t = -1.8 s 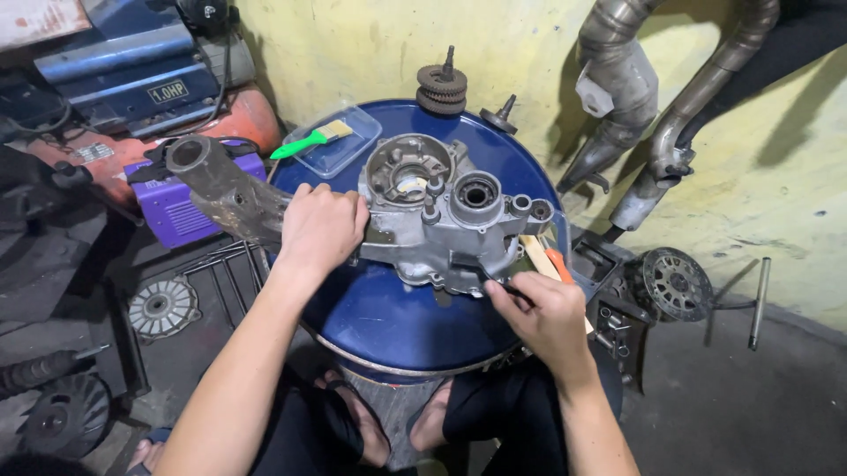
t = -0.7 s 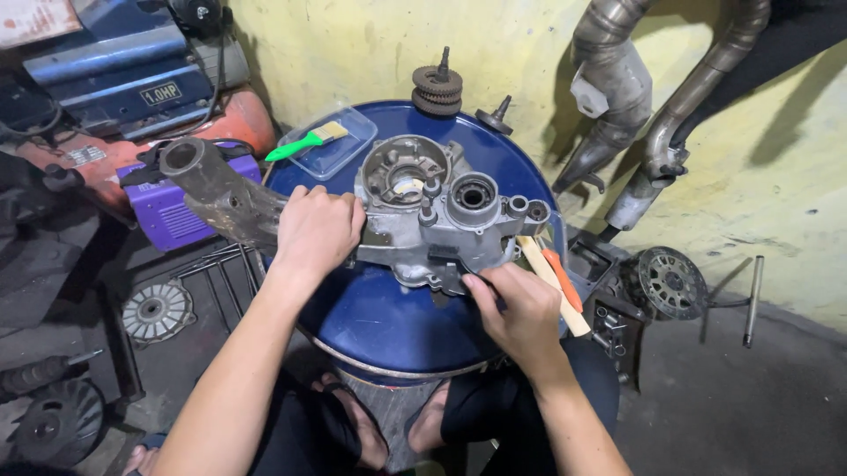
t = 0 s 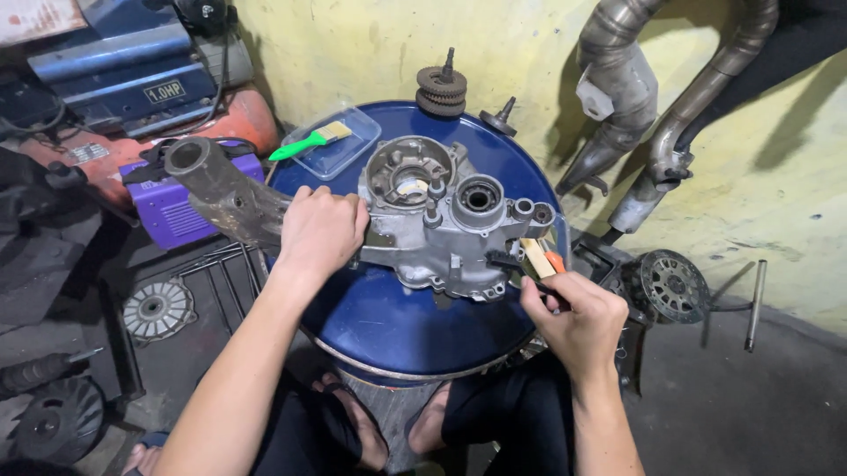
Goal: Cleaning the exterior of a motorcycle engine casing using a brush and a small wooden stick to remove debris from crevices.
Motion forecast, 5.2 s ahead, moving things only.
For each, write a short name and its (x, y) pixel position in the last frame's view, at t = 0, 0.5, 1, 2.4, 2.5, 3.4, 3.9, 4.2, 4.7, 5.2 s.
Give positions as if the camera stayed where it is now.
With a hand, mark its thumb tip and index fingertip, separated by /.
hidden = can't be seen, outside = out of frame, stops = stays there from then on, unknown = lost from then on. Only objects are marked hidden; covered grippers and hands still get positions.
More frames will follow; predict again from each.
small black scrubbing brush: (531, 276) (491, 271) (495, 275) (529, 275) (508, 280) (546, 272) (521, 264) (540, 271) (531, 255) (567, 255)
right hand: (529, 278)/(541, 299) (483, 271)/(494, 279) (494, 280)/(498, 286) (521, 276)/(537, 301) (502, 283)/(520, 307) (541, 272)/(547, 285) (527, 263)/(509, 281) (536, 266)/(531, 288) (534, 254)/(514, 268) (573, 254)/(553, 274)

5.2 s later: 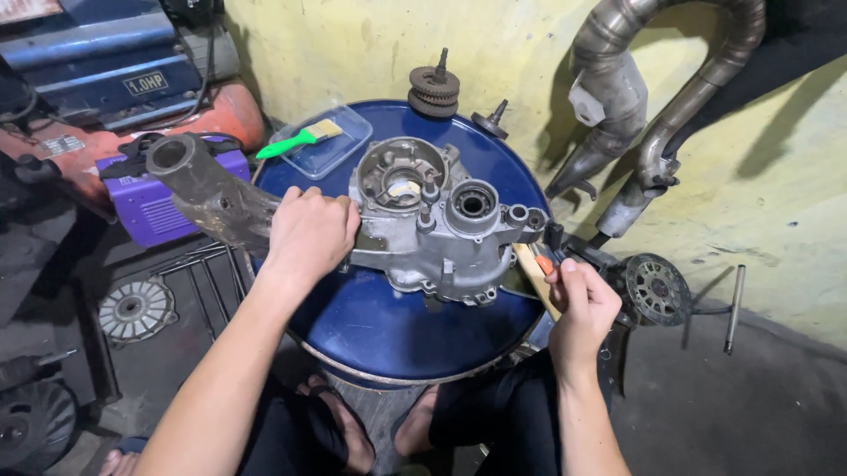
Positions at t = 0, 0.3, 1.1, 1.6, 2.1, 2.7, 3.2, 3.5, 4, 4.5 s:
small black scrubbing brush: (561, 262) (511, 273) (526, 272) (507, 279) (506, 283) (507, 280) (497, 287) (517, 274) (509, 278) (490, 287)
right hand: (567, 260)/(547, 280) (509, 270)/(499, 290) (529, 262)/(517, 286) (504, 273)/(493, 299) (504, 270)/(505, 302) (501, 271)/(499, 303) (490, 276)/(495, 310) (511, 268)/(511, 300) (504, 267)/(496, 301) (481, 281)/(483, 318)

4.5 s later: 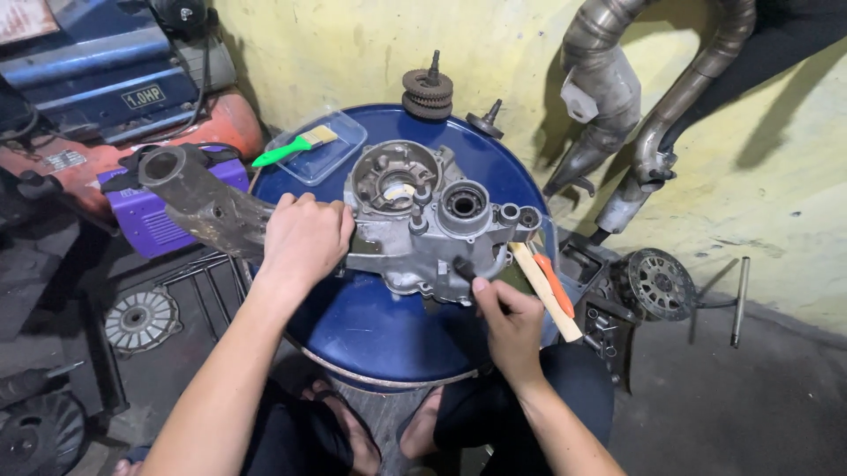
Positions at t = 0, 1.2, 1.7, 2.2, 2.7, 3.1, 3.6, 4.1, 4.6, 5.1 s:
small black scrubbing brush: (483, 287) (499, 279) (490, 284) (533, 274) (480, 293) (503, 284) (510, 287) (464, 280) (486, 288) (490, 294)
right hand: (475, 281)/(478, 318) (497, 266)/(488, 302) (492, 285)/(483, 297) (529, 271)/(523, 286) (481, 291)/(476, 312) (501, 282)/(502, 302) (510, 280)/(513, 302) (465, 282)/(461, 297) (487, 289)/(491, 309) (493, 291)/(501, 314)

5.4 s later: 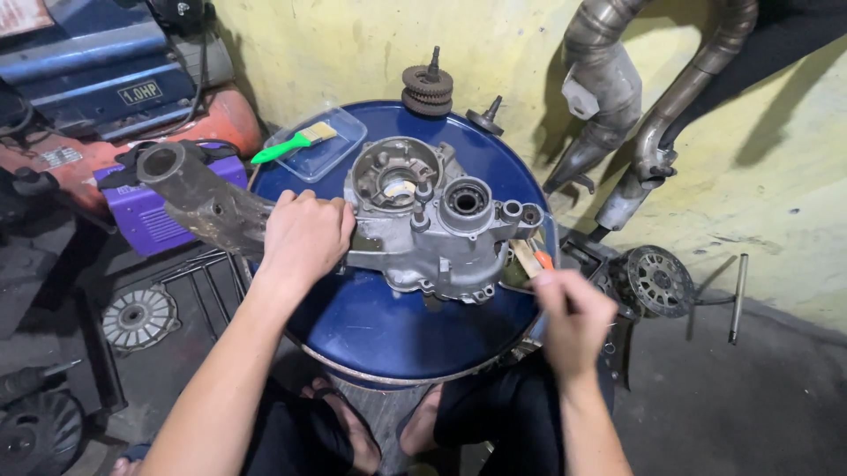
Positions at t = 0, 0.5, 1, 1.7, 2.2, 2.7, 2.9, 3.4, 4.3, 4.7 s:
small black scrubbing brush: (544, 275) (531, 271) (521, 280) (518, 289) stops
orange-handled paintbrush: (544, 260) (544, 260) (544, 260) (544, 260) (555, 227) (566, 216) (579, 221) (588, 228) stops
right hand: (539, 271)/(533, 286) (536, 280)/(532, 268) (516, 290)/(519, 287) (552, 288)/(561, 287) (557, 225)/(568, 222) (580, 211)/(581, 204) (591, 218)/(596, 208) (604, 221)/(610, 216) (606, 222)/(614, 218) (599, 208)/(614, 221)

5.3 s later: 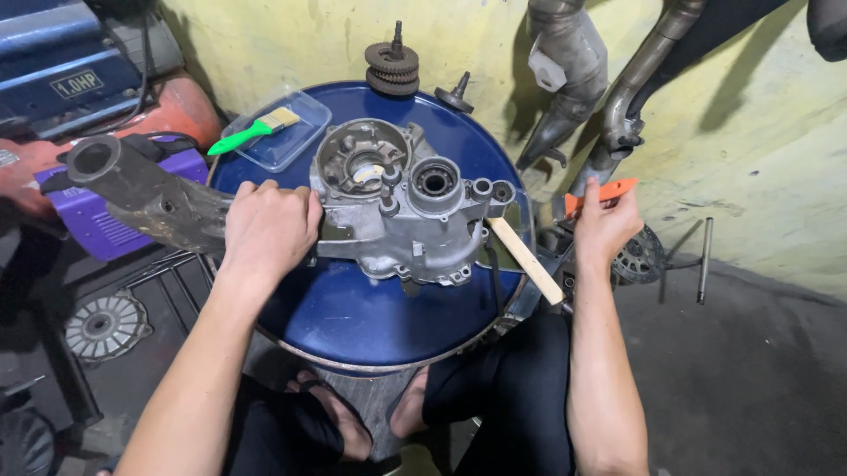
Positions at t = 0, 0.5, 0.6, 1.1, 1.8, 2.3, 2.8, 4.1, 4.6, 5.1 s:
orange-handled paintbrush: (574, 202) (565, 202) (568, 201) (565, 199) (563, 199) (557, 198) (561, 202) (506, 264) (547, 255) (481, 290)
right hand: (593, 183)/(601, 201) (581, 182)/(585, 193) (583, 181)/(585, 195) (583, 178)/(586, 196) (577, 178)/(582, 194) (578, 190)/(588, 188) (579, 193)/(589, 192) (513, 273)/(534, 267) (563, 266)/(580, 261) (462, 273)/(476, 259)

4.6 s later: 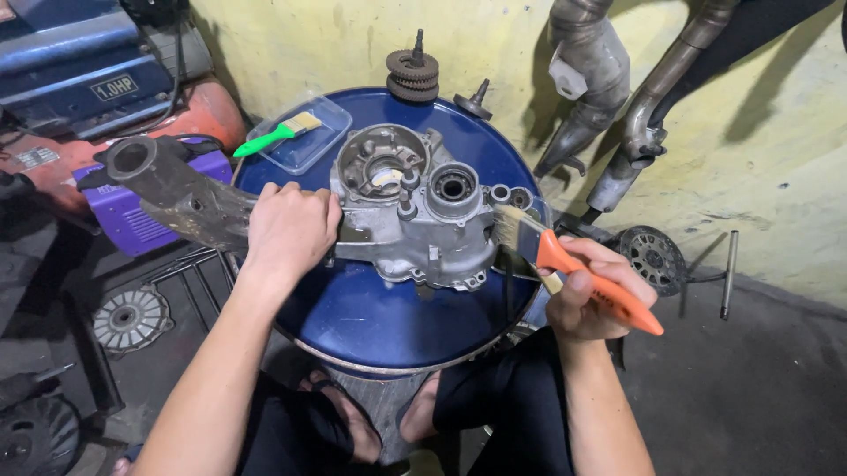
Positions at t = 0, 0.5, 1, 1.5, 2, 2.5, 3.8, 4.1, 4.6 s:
orange-handled paintbrush: (565, 262) (497, 296) (427, 291) (526, 288) (502, 294) (446, 303) (522, 289) (495, 303) (467, 309)
right hand: (582, 274)/(599, 270) (478, 278)/(492, 264) (408, 281)/(418, 265) (513, 262)/(518, 248) (488, 275)/(494, 263) (423, 289)/(433, 275) (509, 269)/(514, 257) (477, 284)/(482, 271) (446, 297)/(457, 282)

